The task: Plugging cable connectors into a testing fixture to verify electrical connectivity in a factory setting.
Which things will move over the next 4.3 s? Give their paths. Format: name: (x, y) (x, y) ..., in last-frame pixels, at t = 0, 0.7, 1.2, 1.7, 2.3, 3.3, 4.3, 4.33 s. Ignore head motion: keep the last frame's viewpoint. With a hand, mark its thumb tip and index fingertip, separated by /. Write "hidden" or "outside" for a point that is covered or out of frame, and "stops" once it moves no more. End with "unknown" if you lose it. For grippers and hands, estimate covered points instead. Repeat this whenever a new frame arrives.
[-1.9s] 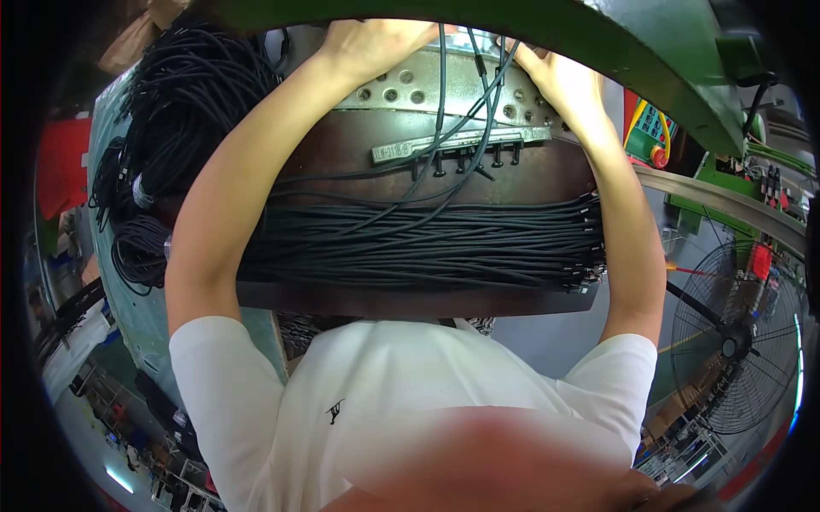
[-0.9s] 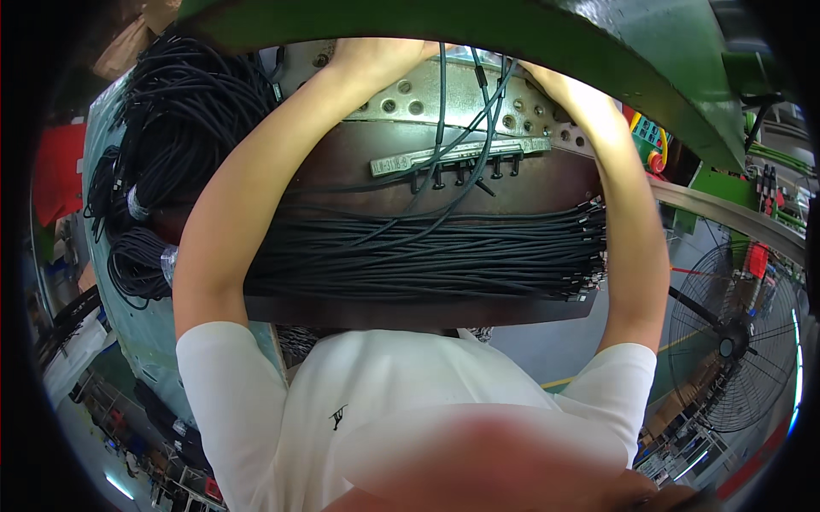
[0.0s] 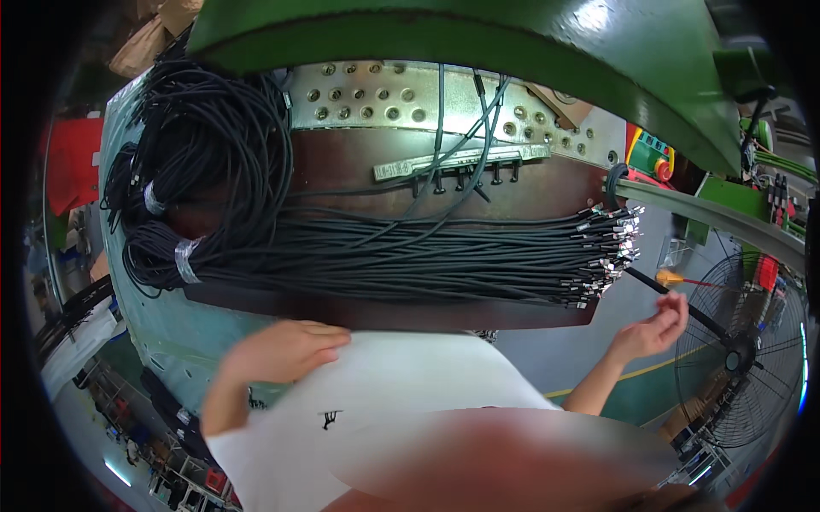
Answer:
slotted metal fixture bar: (463, 159) (463, 159) (463, 159) (437, 182) (468, 168) (467, 221) stops
small bunch of black cables: (464, 138) (464, 138) (464, 138) (434, 136) (445, 160) stops
small bunch of black cables: hidden hidden hidden hidden (406, 237) (478, 282) (435, 304) (435, 297)
black branched plastic runner: (468, 177) (468, 177) (468, 177) (449, 198) hidden hidden hidden hidden
left hand: (348, 355)/(351, 340) (328, 288)/(329, 274) (362, 365)/(379, 341) (417, 284)/(376, 205) (311, 227)/(312, 210) (499, 291)/(502, 287) (448, 289)/(460, 300) (447, 288)/(451, 293)
right hand: (660, 299)/(675, 285) (541, 285)/(546, 274) (647, 287)/(649, 277) (512, 174)/(503, 146) (657, 260)/(672, 250) (532, 204)/(516, 186) (472, 264)/(459, 252) (471, 266)/(458, 256)

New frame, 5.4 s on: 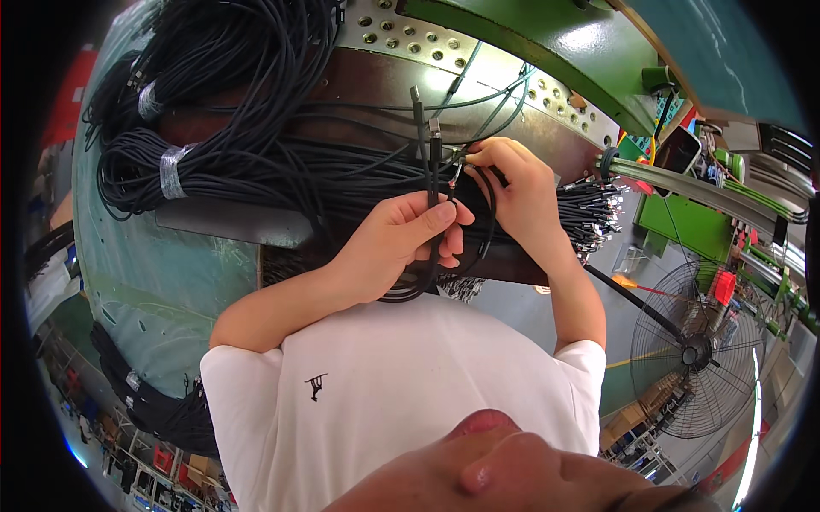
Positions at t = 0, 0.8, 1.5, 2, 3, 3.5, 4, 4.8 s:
slotted metal fixture bar: (477, 156) (482, 159) (487, 161) stops
small bunch of black cables: (480, 102) (480, 102) (480, 102) (480, 102) (480, 102) (480, 102) (484, 91) (293, 143)
small bunch of black cables: (439, 224) (456, 218) (461, 239) (484, 227) (504, 235) (512, 229) (499, 227) (499, 227)
left hand: (447, 203)/(467, 221) (442, 181)/(473, 190) (442, 188)/(485, 193) (479, 240)/(499, 266) (525, 212)/(520, 249) (505, 249)/(527, 204) (520, 12)/(526, 31) (333, 14)/(321, 51)
right hand: (473, 167)/(477, 159) (492, 168)/(500, 164) (542, 177)/(538, 157) (525, 188)/(523, 167) (528, 213)/(536, 201) (533, 179)/(536, 172) (580, 62)/(579, 51) (534, 84)/(535, 82)

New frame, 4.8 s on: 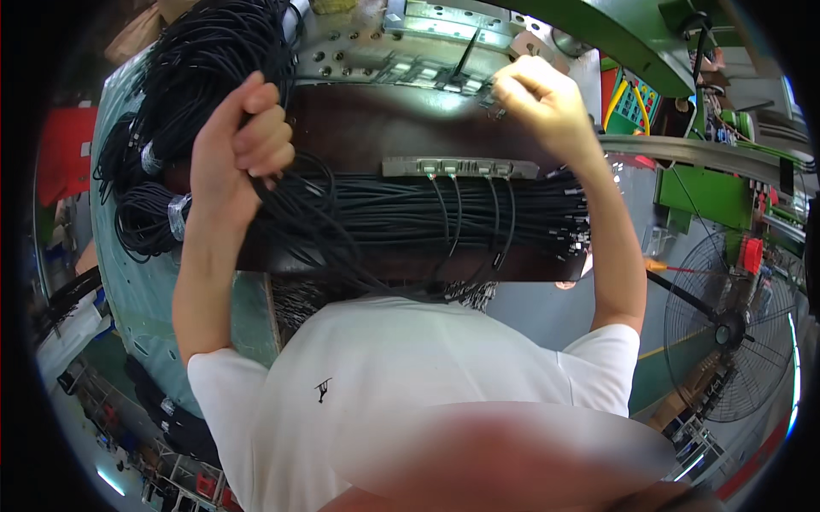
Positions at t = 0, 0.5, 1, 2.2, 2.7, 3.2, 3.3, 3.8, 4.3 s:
slotted metal fixture bar: (461, 168) (461, 168) (424, 56) hidden hidden hidden hidden hidden hidden
small bunch of black cables: (266, 182) (197, 84) hidden hidden hidden hidden hidden hidden hidden
small bunch of black cables: (480, 228) (480, 228) (472, 164) (454, 109) (457, 120) (457, 120) (457, 120) (457, 120) (361, 66)
left hand: (269, 67)/(265, 103) (161, 60)/(159, 60) (478, 152)/(493, 178) (412, 28)/(409, 4) (315, 266)/(309, 248) (315, 252)/(312, 239) (315, 252)/(312, 238) (395, 311)/(416, 274) (379, 102)/(364, 57)
right hand: (488, 77)/(493, 76) (495, 104)/(495, 78) (473, 76)/(464, 60) (512, 34)/(520, 21) (525, 265)/(537, 253) (524, 262)/(528, 258) (523, 260)/(527, 256) (632, 217)/(639, 202) (477, 95)/(477, 76)

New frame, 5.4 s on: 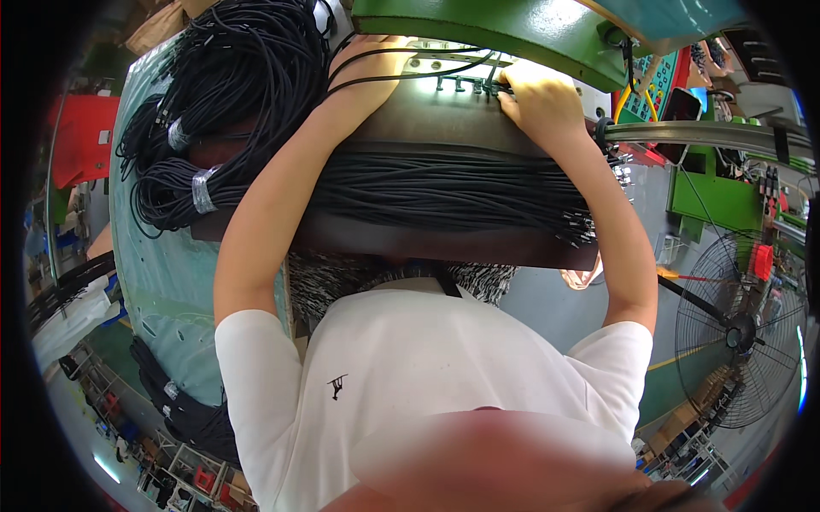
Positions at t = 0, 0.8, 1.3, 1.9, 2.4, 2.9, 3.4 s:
slotted metal fixture bar: (461, 69) (492, 104) (480, 109) (500, 117) (500, 117) (500, 117) (482, 143)
small bunch of black cables: (410, 64) (425, 86) (467, 98) stops
small bunch of black cables: hidden hidden hidden (535, 203) (579, 228) (454, 199) (464, 216)
black branched plastic runner: (471, 86) (676, 224) hidden hidden hidden hidden hidden
left hand: (403, 48)/(407, 33) (431, 101)/(434, 82) (343, 183)/(348, 147) (404, 228)/(376, 195) (587, 238)/(579, 251) (458, 202)/(479, 208) (457, 220)/(473, 230)
right hand: (504, 100)/(509, 84) (660, 230)/(673, 223) (512, 134)/(511, 108) (551, 208)/(569, 182) (620, 242)/(593, 201) (501, 180)/(497, 126) (491, 140)/(490, 129)

